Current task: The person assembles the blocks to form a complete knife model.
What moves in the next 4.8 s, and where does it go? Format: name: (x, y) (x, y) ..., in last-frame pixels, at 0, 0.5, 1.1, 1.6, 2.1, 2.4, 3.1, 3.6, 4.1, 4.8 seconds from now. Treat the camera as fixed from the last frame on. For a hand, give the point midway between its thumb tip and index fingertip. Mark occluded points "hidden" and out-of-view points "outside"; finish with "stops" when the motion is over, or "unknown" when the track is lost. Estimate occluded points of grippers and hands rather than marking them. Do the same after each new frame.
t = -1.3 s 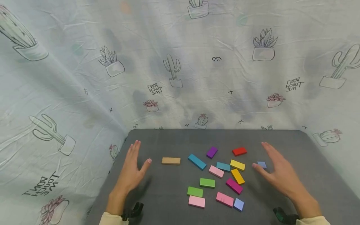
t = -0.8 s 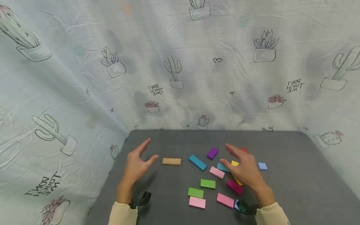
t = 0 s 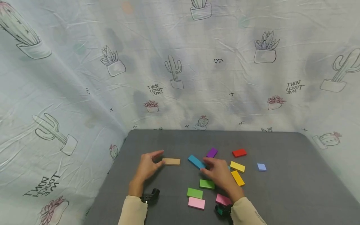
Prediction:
long teal block: (197, 162) (197, 163) (192, 160) (188, 165) (185, 164) stops
right hand: (200, 167) (199, 168) (197, 162) (192, 166) (190, 165) (189, 164) (187, 163) (187, 164) (191, 160) (208, 151)

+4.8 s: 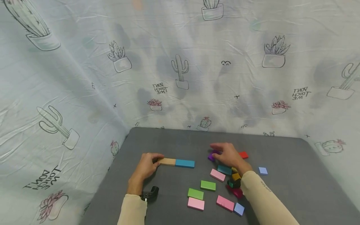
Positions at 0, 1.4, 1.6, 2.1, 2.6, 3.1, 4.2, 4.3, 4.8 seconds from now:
purple block: (213, 156) (205, 161) (204, 162) (203, 165) stops
right hand: (210, 152) (208, 161) (206, 163) (204, 166) (203, 167) (202, 167) (228, 173) stops

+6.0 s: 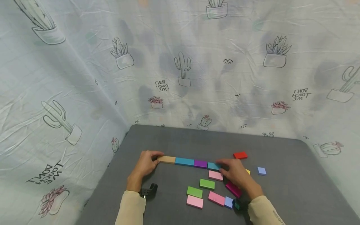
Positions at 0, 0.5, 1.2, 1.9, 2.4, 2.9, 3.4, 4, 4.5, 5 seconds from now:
light pink block: (215, 176) (215, 176) (215, 176) (215, 176) (216, 176) (221, 174) (230, 167) (227, 165) stops
right hand: (217, 168) (216, 168) (216, 168) (220, 169) (219, 177) (223, 175) (233, 168) (229, 166) (229, 169) (228, 170)

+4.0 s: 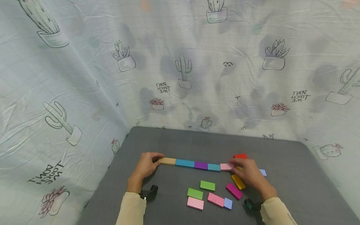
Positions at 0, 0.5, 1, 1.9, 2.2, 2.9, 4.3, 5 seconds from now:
green block: (208, 186) (208, 186) (208, 186) (208, 186) (208, 186) (208, 186) (192, 174) (191, 174)
right hand: (229, 168) (229, 171) (228, 172) (228, 172) (227, 172) (216, 183) (193, 176) (191, 177)

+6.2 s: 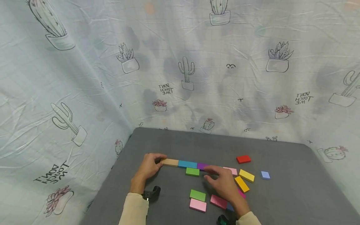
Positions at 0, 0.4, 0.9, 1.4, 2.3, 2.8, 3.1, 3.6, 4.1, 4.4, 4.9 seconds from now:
bright pink block: (219, 201) (219, 201) (219, 201) (219, 201) (208, 176) (206, 174) stops
right hand: (203, 175) (224, 190) (227, 199) (219, 205) (210, 178) (206, 175) (206, 176) (205, 177) (204, 176) (204, 177) (222, 181)

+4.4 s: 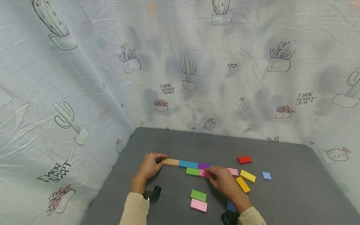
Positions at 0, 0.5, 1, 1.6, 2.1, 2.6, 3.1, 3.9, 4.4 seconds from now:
golden yellow block: (243, 184) (243, 184) (243, 184) (244, 183) (243, 179) (216, 174) (196, 179) stops
right hand: (204, 177) (223, 181) (245, 187) (247, 189) (246, 184) (220, 177) (199, 180) (194, 182) (192, 183)

